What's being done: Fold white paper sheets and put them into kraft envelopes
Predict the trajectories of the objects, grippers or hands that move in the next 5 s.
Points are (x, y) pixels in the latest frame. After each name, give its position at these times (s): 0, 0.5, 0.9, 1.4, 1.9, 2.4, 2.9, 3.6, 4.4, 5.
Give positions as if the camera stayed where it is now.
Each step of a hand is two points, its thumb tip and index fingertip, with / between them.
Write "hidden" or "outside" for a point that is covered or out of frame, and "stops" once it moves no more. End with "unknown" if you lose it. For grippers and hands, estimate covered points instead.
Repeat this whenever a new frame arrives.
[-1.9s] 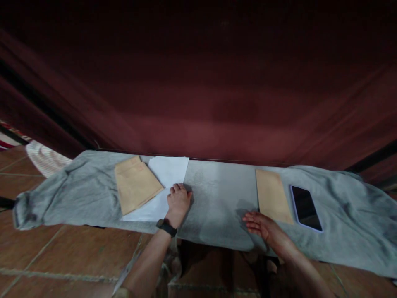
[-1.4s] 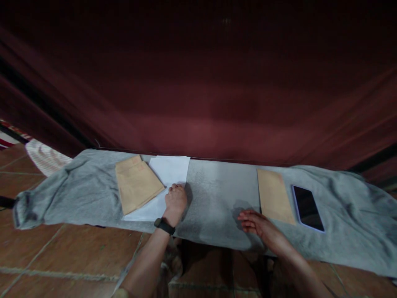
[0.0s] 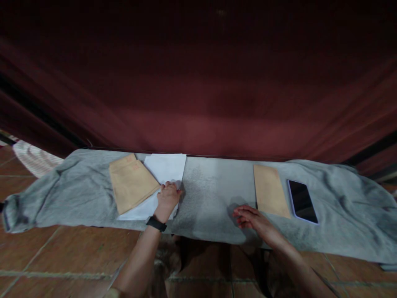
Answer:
white paper sheet: (161, 184) (167, 184) (204, 190) (218, 189) stops
left hand: (180, 192)/(177, 190) (188, 189)/(188, 192) (224, 193)/(227, 196) (236, 204)/(235, 195) (231, 212)/(226, 195) (218, 209)/(221, 193) (207, 201)/(201, 187) (217, 182)/(219, 172) (203, 171)/(199, 163) (214, 198)/(218, 185)
right hand: (239, 211)/(236, 212) (238, 210)/(235, 211) (231, 208)/(227, 200) (237, 209)/(233, 203) (244, 209)/(243, 200) (217, 201)/(215, 189) (227, 201)/(234, 188) (218, 175)/(217, 170) (226, 172)/(232, 165) (218, 197)/(218, 185)

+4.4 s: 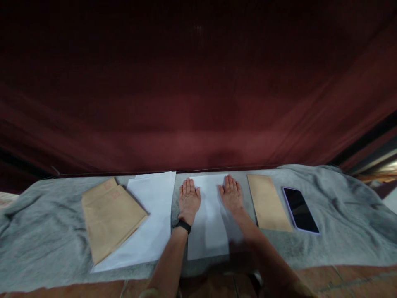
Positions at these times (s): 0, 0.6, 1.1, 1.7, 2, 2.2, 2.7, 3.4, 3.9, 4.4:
left hand: (196, 190)/(190, 180) (212, 220)/(214, 204) (204, 219)/(193, 205) (221, 241)/(223, 221) (226, 244)/(224, 222) (225, 245)/(223, 223) (213, 233)/(210, 213) (216, 221)/(215, 205) (212, 204)/(212, 191) (202, 198)/(196, 188)
right hand: (220, 187)/(226, 178) (215, 219)/(214, 204) (228, 218)/(234, 203) (219, 237)/(217, 217) (226, 236)/(225, 216) (229, 235)/(228, 215) (232, 235)/(234, 214) (221, 224)/(219, 207) (214, 204)/(214, 194) (221, 200)/(224, 189)

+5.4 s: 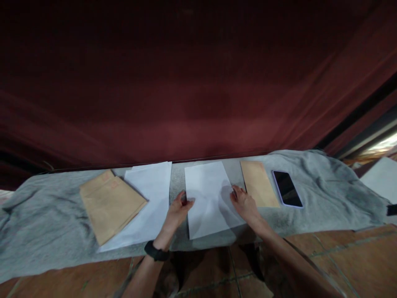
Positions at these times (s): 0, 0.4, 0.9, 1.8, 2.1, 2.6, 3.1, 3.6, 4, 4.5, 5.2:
white paper sheet: (212, 197) (211, 195) (209, 184) (207, 190) stops
right hand: (233, 195)/(231, 188) (239, 197)/(230, 191) (233, 191)/(231, 191) (230, 193)/(230, 194) (230, 193)/(230, 189) (209, 199)/(206, 188) (215, 196)/(215, 184) (220, 194)/(223, 181) (222, 191)/(225, 179) (207, 187)/(205, 178) (212, 186)/(215, 175)

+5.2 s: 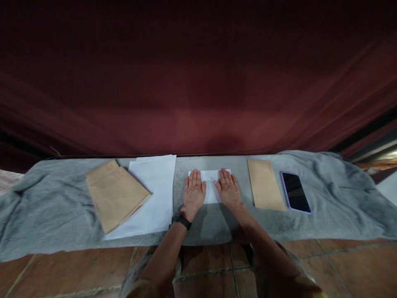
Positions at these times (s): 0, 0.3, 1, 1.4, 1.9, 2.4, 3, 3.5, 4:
left hand: (203, 184)/(199, 173) (200, 184)/(194, 174) (211, 202)/(212, 186) (207, 199)/(201, 184) (199, 198)/(190, 185) (209, 189)/(210, 176) (202, 183)/(196, 173) (195, 184)/(188, 175) unknown
right hand: (216, 183)/(220, 172) (221, 183)/(227, 172) (210, 202)/(209, 186) (217, 199)/(221, 183) (227, 197)/(235, 183) (210, 186)/(210, 177) (216, 183)/(221, 172) (225, 184)/(232, 173) (206, 205)/(210, 185)

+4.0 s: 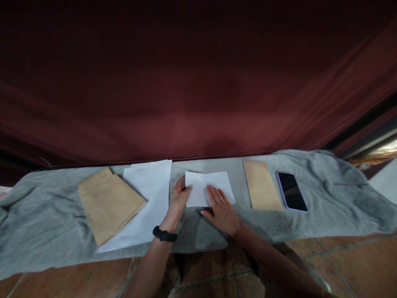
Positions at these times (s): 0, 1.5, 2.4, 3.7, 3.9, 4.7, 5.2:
right hand: (204, 209)/(206, 189) (217, 202)/(212, 189) (220, 200)/(225, 185) (208, 189)/(209, 179) (210, 188)/(213, 178) (221, 189)/(227, 178) (210, 200)/(211, 186)

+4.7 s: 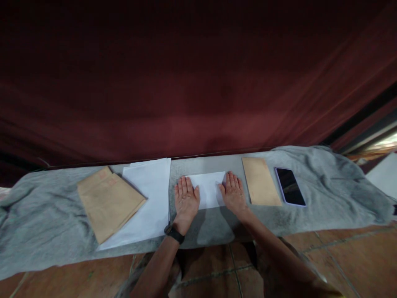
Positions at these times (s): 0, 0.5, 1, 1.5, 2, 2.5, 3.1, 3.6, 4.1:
left hand: (197, 189)/(189, 178) (208, 201)/(209, 186) (204, 195)/(199, 182) (202, 196)/(193, 183) (206, 191)/(205, 179) (202, 188)/(199, 177) (200, 189)/(192, 177) (196, 192)/(187, 180) (209, 210)/(210, 194)
right hand: (220, 186)/(226, 175) (209, 197)/(210, 183) (216, 193)/(219, 179) (223, 191)/(227, 178) (208, 188)/(208, 179) (205, 185)/(206, 176) (214, 185)/(219, 173) (224, 186)/(229, 174) (211, 209)/(212, 192)

